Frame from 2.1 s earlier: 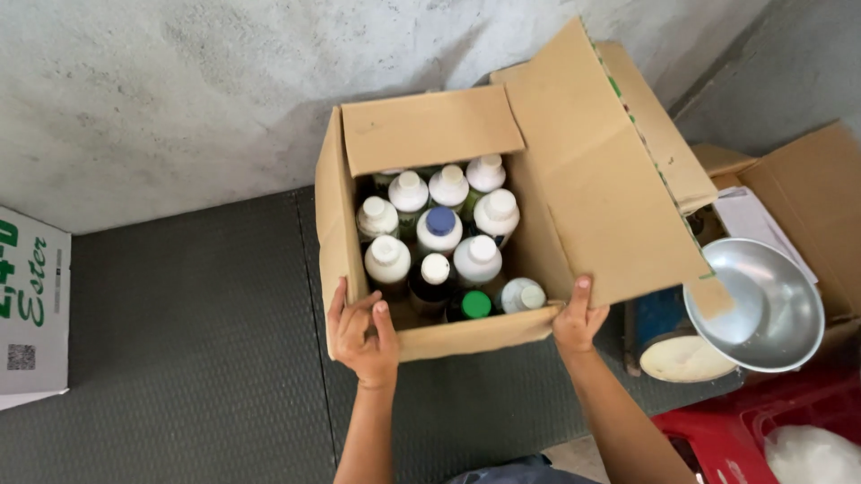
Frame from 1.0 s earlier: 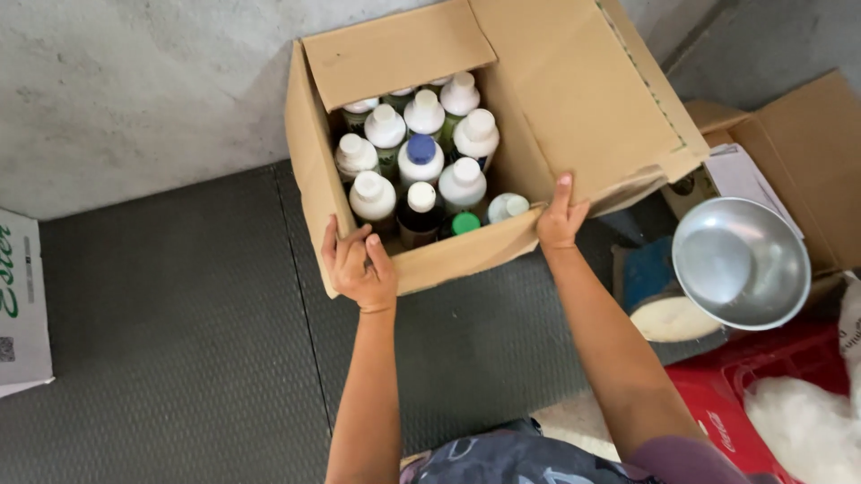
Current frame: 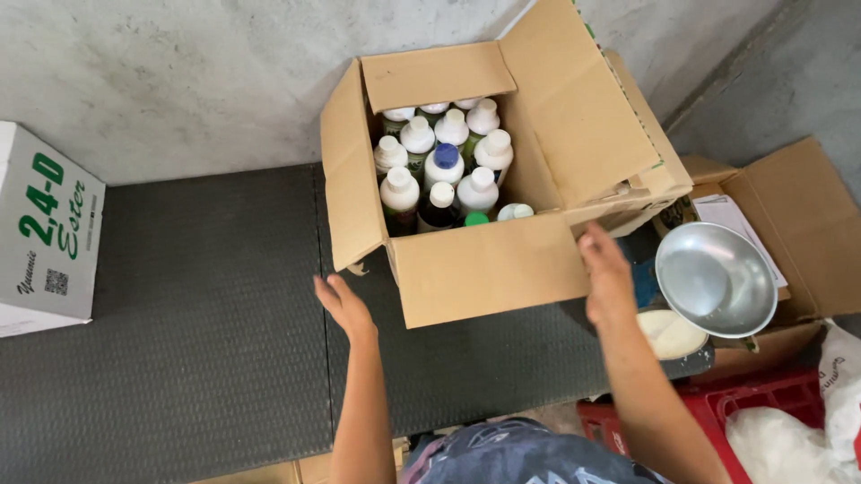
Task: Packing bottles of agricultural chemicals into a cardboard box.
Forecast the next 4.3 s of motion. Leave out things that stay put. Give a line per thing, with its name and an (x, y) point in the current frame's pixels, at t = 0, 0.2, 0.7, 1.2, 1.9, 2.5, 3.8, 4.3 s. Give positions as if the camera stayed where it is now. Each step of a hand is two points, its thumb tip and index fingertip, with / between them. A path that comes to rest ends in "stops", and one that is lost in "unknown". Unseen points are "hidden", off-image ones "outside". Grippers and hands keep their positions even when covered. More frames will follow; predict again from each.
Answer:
large ClearOut cardboard box of bottles: (447, 172) (439, 178) (450, 181) (457, 184) (461, 177) (449, 176) hidden (498, 201)
left hand: (336, 275)/(319, 267) (328, 279)/(330, 270) (438, 253)/(404, 219) (478, 265)/(472, 231) (470, 261)/(471, 228) (472, 268)/(471, 221) outside outside
right hand: (584, 243)/(586, 228) (612, 219)/(600, 195) (466, 259)/(481, 208) (528, 262)/(576, 225) (504, 245)/(533, 199) (496, 262)/(502, 210) (484, 306)/(494, 293) outside

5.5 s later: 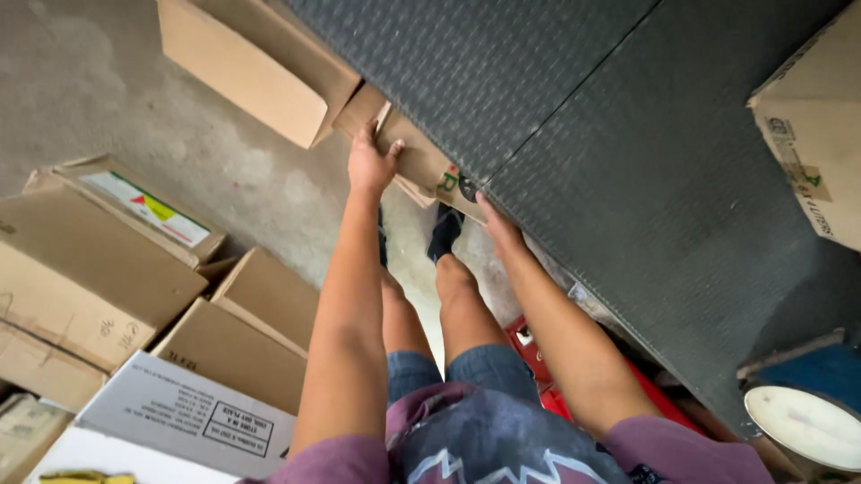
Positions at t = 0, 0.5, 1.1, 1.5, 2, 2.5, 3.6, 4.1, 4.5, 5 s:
small cardboard box with green-lettered tape: (425, 161) (408, 439) hidden outside outside outside hidden outside hidden hidden
left hand: (403, 145)/(375, 123) (236, 366)/(226, 349) outside (575, 471)/(596, 468) (594, 472)/(648, 476) (557, 263)/(636, 160) outside outside unknown
right hand: (481, 196)/(483, 188) (443, 358)/(437, 333) outside outside/(769, 436) outside/(811, 441) (744, 258)/(790, 205) outside outside outside (407, 323)/(401, 276)

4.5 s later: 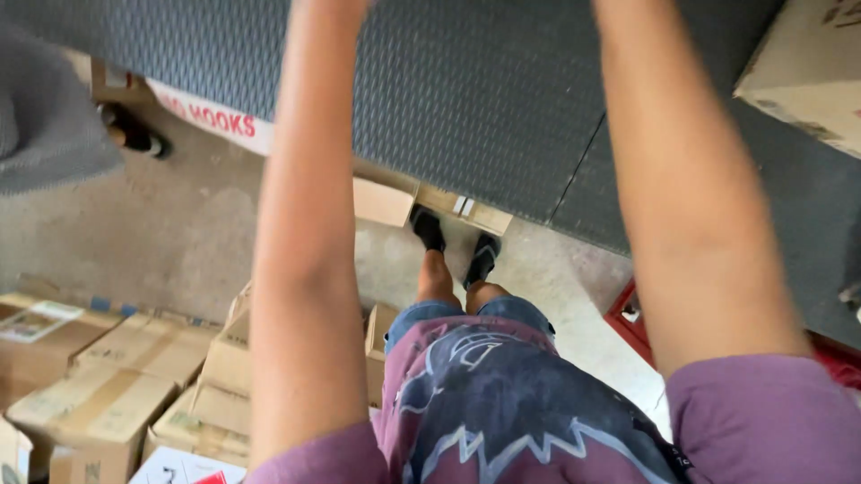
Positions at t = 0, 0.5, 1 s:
right hand: outside (425, 287)/(414, 254) (448, 264)/(449, 239)

